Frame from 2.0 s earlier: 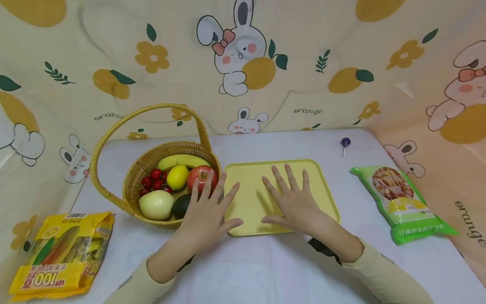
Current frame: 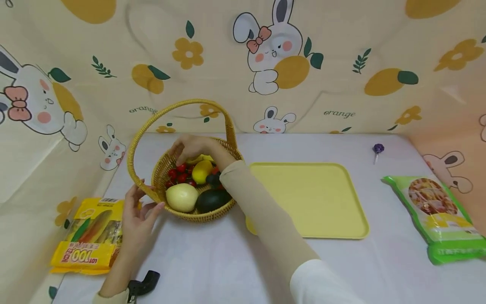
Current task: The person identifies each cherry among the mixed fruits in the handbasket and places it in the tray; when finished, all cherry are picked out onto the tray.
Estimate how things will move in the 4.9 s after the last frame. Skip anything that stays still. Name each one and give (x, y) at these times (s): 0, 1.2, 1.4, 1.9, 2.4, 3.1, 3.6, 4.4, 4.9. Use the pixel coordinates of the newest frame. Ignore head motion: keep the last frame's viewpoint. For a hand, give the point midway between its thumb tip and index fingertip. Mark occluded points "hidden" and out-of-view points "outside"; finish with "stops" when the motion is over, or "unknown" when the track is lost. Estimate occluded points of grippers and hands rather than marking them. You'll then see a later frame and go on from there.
red cherry: (181, 168) (175, 165) (204, 162) (262, 164) (255, 169) stops
right hand: (178, 160) (179, 167) (208, 164) (265, 166) (260, 171) (259, 170) (209, 158) (173, 174) (173, 178)

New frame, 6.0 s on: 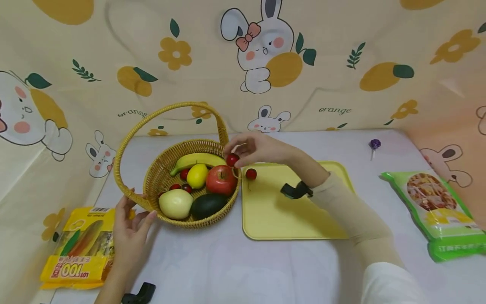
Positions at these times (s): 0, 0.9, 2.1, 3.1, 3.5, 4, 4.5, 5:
red cherry: (232, 160) (266, 173) stops
red cherry: (175, 187) (175, 187) (175, 187) (175, 187) (175, 187) (172, 187) (170, 187) (165, 179)
right hand: (234, 161) (269, 174) (269, 176) (209, 158) (163, 180) (169, 188) (172, 186) (168, 182)

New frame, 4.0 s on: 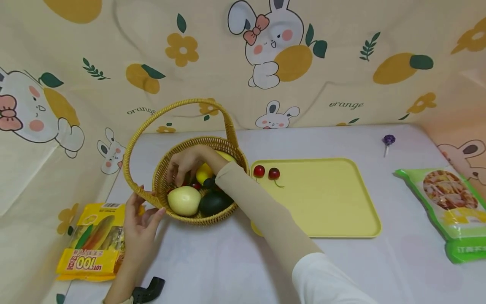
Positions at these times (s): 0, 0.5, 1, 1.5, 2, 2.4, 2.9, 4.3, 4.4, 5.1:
red cherry: (181, 184) (178, 183) (173, 176) (249, 153) (292, 160) (294, 169) (292, 173) stops
right hand: (177, 185) (180, 182) (177, 179) (249, 156) (294, 160) (295, 170) (294, 175) (178, 177) (181, 181) (195, 188)

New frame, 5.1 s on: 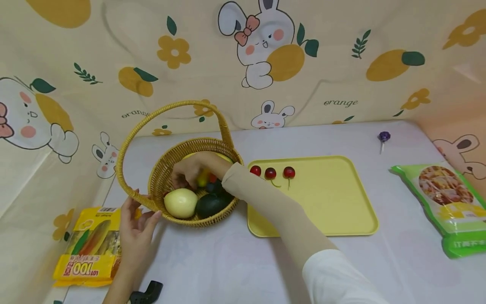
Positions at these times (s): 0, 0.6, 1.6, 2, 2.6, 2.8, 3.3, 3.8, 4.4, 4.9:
red cherry: hidden hidden (268, 156) (308, 168) (308, 172) stops
right hand: (192, 190) (192, 191) (267, 153) (309, 171) (311, 173) (310, 173) (311, 172) (302, 162) (179, 168) (169, 183)

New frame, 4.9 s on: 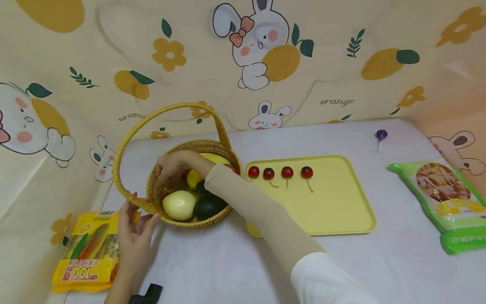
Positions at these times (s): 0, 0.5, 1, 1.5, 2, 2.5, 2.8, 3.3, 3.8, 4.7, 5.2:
red cherry: hidden hidden hidden hidden (163, 193) (172, 168) (231, 174) (258, 195) (258, 203) stops
right hand: (168, 185) (166, 192) (165, 191) (166, 192) (165, 191) (173, 176) (229, 176) (260, 198) (261, 206) (260, 206) (256, 159)

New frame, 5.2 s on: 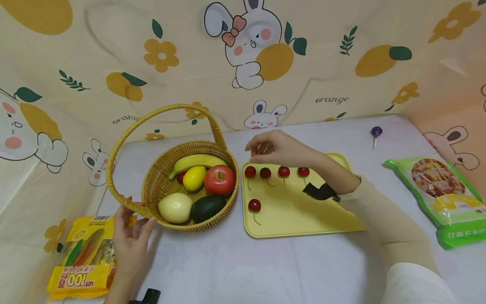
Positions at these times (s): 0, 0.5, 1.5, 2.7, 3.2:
red cherry: (181, 177) (181, 177) (171, 185) (213, 163) (278, 200)
right hand: (251, 159) (180, 163) (175, 190) (215, 167) (279, 203)

